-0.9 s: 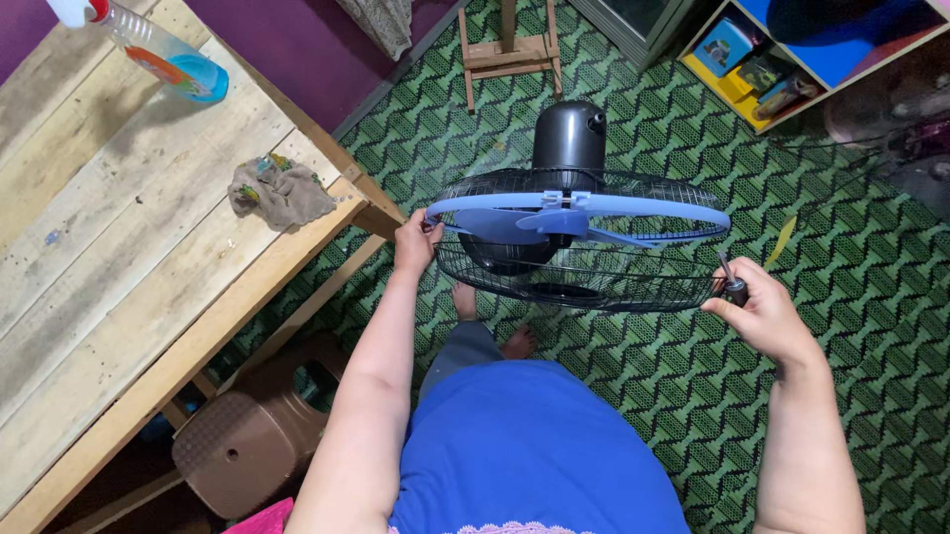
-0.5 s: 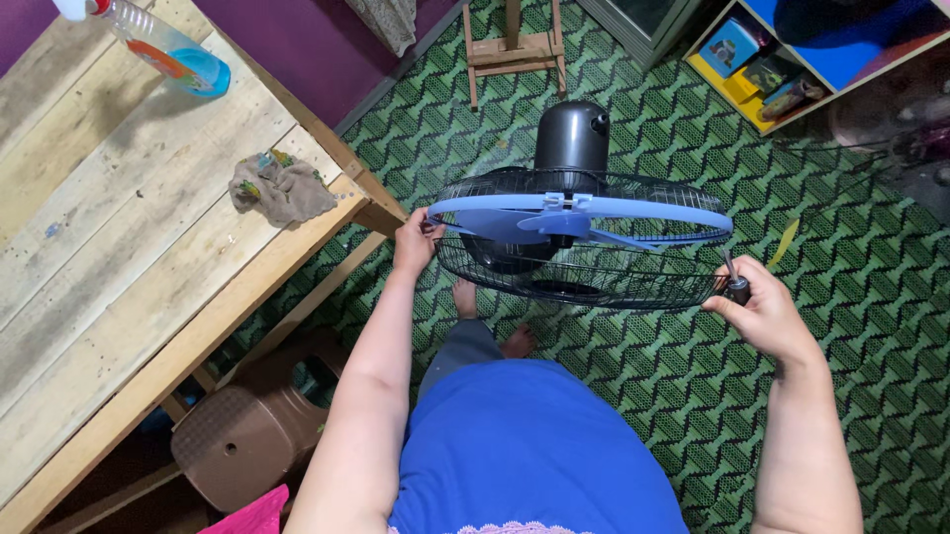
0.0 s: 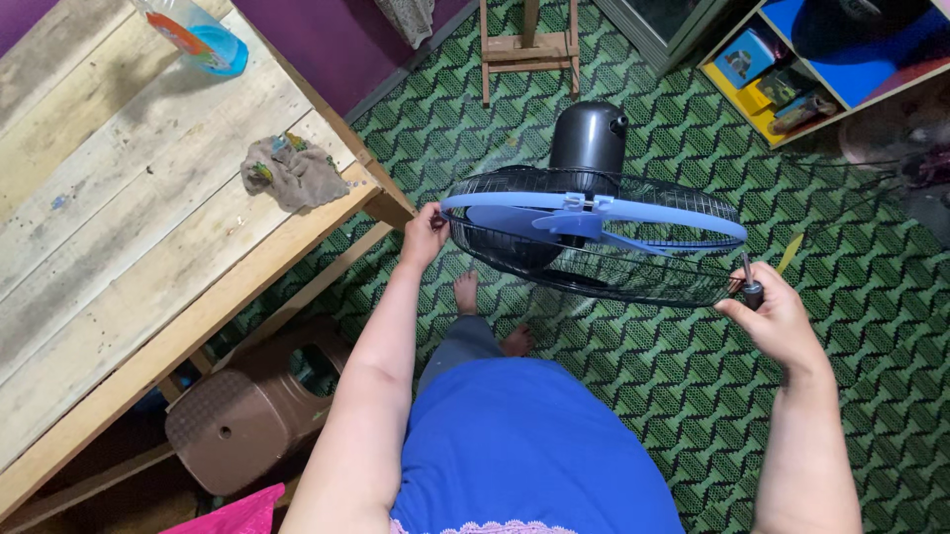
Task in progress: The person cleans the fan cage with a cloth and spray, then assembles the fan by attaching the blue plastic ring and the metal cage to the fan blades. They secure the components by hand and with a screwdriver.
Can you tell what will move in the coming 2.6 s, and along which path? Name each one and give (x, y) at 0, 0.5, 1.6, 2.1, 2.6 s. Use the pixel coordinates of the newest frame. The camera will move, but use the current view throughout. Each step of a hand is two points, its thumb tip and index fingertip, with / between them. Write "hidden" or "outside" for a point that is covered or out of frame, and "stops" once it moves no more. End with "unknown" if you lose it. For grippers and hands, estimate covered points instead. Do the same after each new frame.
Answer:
black-handled screwdriver: (751, 288) (736, 276) (720, 274) (735, 271) (740, 267)
right hand: (717, 306)/(732, 282) (701, 295)/(720, 272) (690, 290)/(703, 274) (701, 287)/(711, 268) (703, 283)/(712, 267)

